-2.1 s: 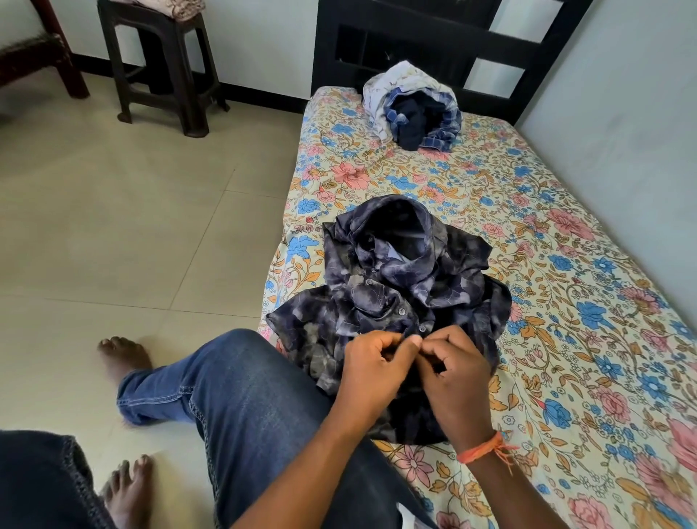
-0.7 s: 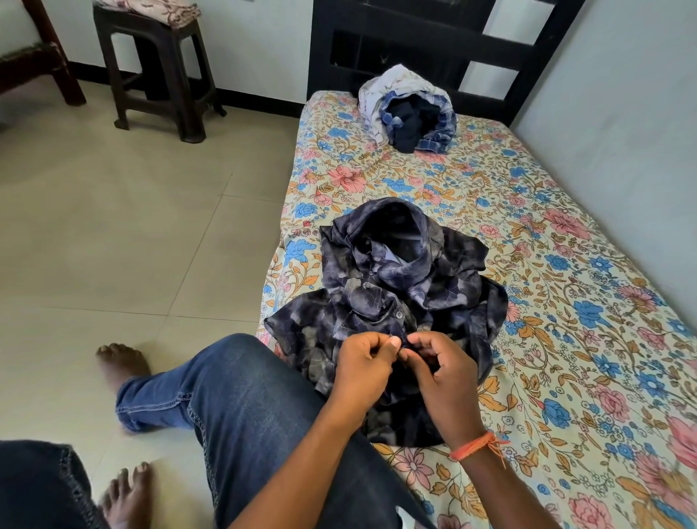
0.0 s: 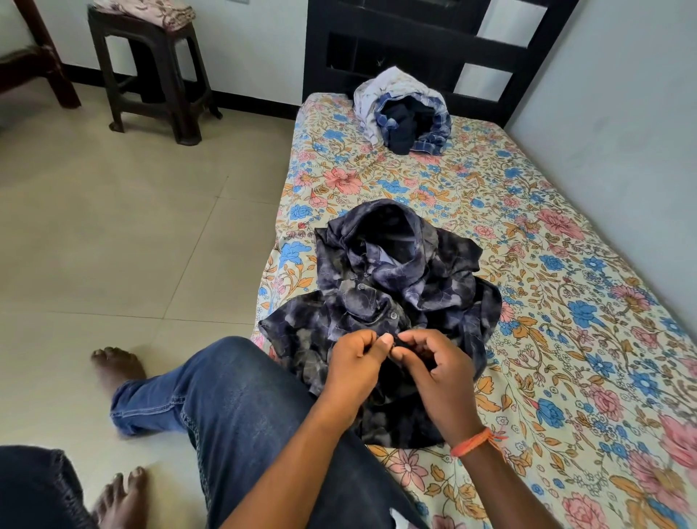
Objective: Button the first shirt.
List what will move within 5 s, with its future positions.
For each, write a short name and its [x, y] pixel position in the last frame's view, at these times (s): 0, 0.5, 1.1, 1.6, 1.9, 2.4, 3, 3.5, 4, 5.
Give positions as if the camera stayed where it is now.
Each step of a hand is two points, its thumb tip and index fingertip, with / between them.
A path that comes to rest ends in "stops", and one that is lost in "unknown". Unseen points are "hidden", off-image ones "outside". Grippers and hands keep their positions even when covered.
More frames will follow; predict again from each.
left hand: [389, 334]/[388, 366] [386, 336]/[386, 357] [379, 336]/[379, 363] [394, 342]/[390, 340] [401, 345]/[401, 361] [396, 345]/[403, 365] [399, 349]/[402, 354] [388, 309]/[394, 309] [261, 241]/[264, 246] unknown
right hand: [396, 349]/[399, 337] [396, 348]/[399, 339] [391, 351]/[394, 342] [402, 351]/[402, 341] [407, 354]/[409, 345] [404, 358]/[407, 349] [428, 359]/[429, 349] [430, 315]/[431, 323] [290, 231]/[294, 241] unknown

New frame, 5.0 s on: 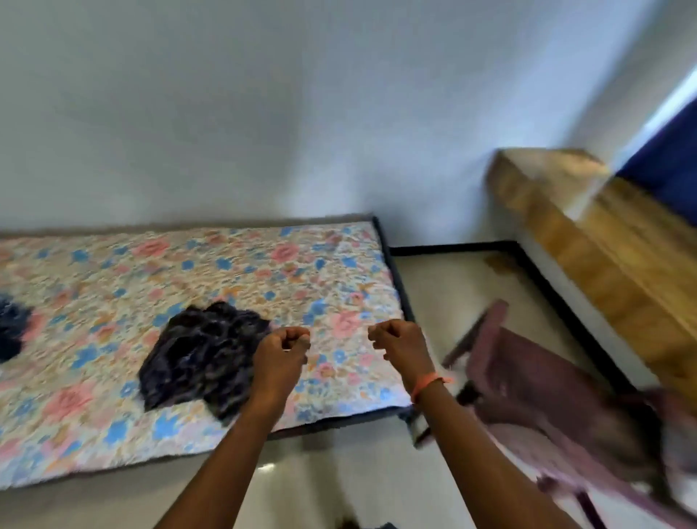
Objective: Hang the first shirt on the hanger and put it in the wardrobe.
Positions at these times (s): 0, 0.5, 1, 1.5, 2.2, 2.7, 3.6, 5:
left hand: [306, 335]/[310, 337] outside unknown
right hand: [371, 332]/[373, 344] outside unknown

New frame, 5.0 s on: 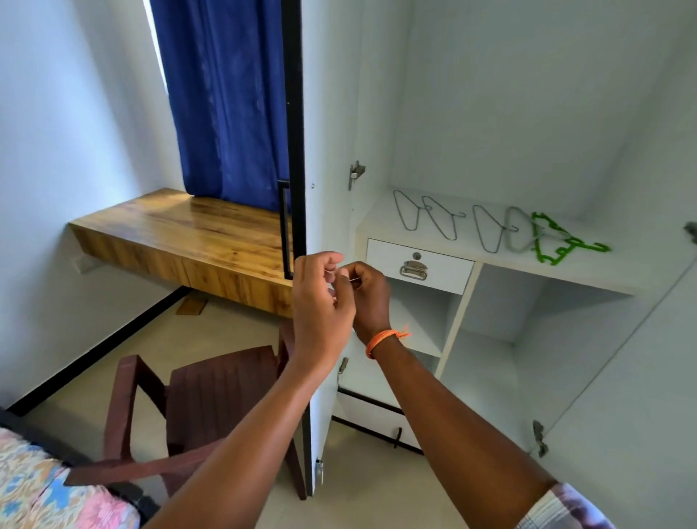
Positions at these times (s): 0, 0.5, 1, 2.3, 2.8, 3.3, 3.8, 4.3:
white plastic hanger: [522, 229] [522, 229] [522, 229] [415, 254] [303, 363] outside outside outside
wardrobe door with paper notice: [316, 229] [307, 207] [307, 207] [307, 207] [307, 207] hidden hidden hidden
left hand: [340, 271]/[339, 257] [438, 267]/[444, 258] [496, 244]/[500, 237] [423, 278]/[424, 272] [272, 503]/outside outside outside outside
right hand: [335, 279]/[336, 284] [478, 260]/[478, 271] [523, 233]/[532, 236] [447, 250]/[441, 258] [338, 395]/[330, 405] outside outside outside

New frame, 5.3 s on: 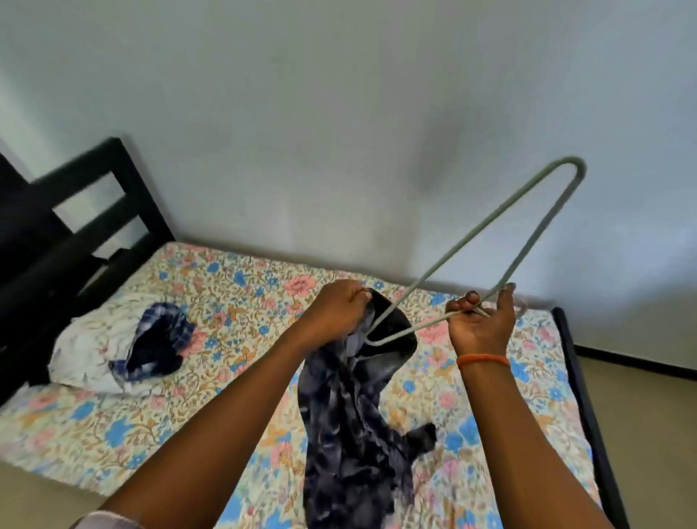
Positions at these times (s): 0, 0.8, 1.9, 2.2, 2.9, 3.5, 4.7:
dark patterned shirt: [351, 431] [430, 357] [440, 379] [443, 381] [454, 384] [448, 397] [495, 450]
white plastic hanger: [479, 262] [471, 251] [517, 299] [502, 289] [517, 302] [511, 315] [601, 374]
left hand: [366, 291]/[355, 309] [442, 122]/[425, 193] [428, 250]/[421, 246] [380, 247]/[383, 234] [414, 279]/[416, 277] [400, 274]/[407, 270] [579, 330]/[587, 296]
right hand: [502, 280]/[485, 294] [529, 284]/[547, 293] [559, 308]/[585, 310] [552, 302]/[580, 302] [564, 314]/[581, 304] [528, 326]/[571, 314] [680, 337]/[678, 320]

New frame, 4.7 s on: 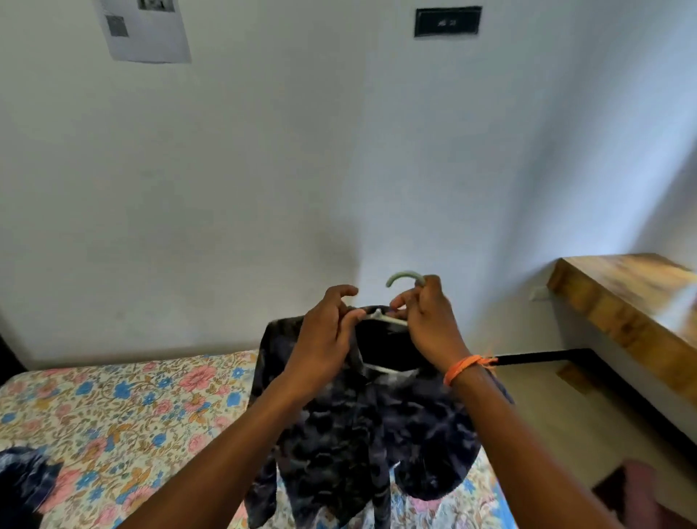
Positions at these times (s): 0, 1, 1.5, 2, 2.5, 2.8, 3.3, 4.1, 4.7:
dark patterned shirt: [365, 431] outside hidden hidden hidden hidden hidden hidden hidden
white plastic hanger: [383, 333] outside hidden hidden hidden hidden hidden hidden hidden
left hand: [359, 307]/[358, 287] outside unknown

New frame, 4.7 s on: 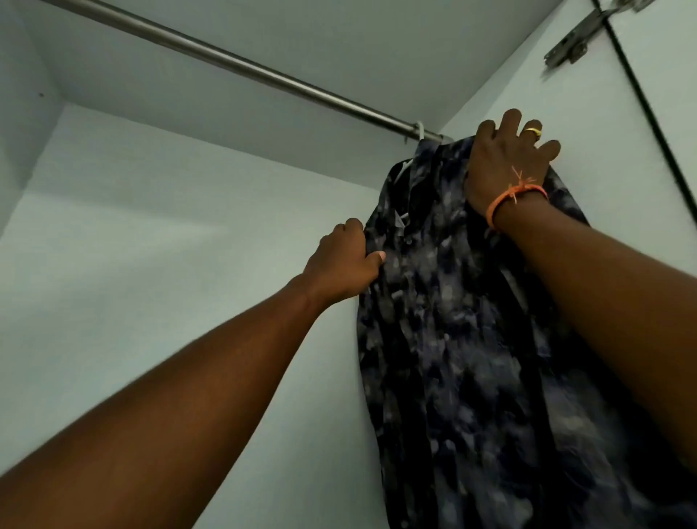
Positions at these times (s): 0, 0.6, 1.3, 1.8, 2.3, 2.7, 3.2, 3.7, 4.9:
dark patterned shirt: [479, 338] [504, 371] [461, 503] [461, 503] hidden hidden hidden hidden hidden
left hand: [383, 251]/[361, 233] outside unknown
right hand: [491, 169]/[502, 138] [537, 521]/[559, 469] unknown

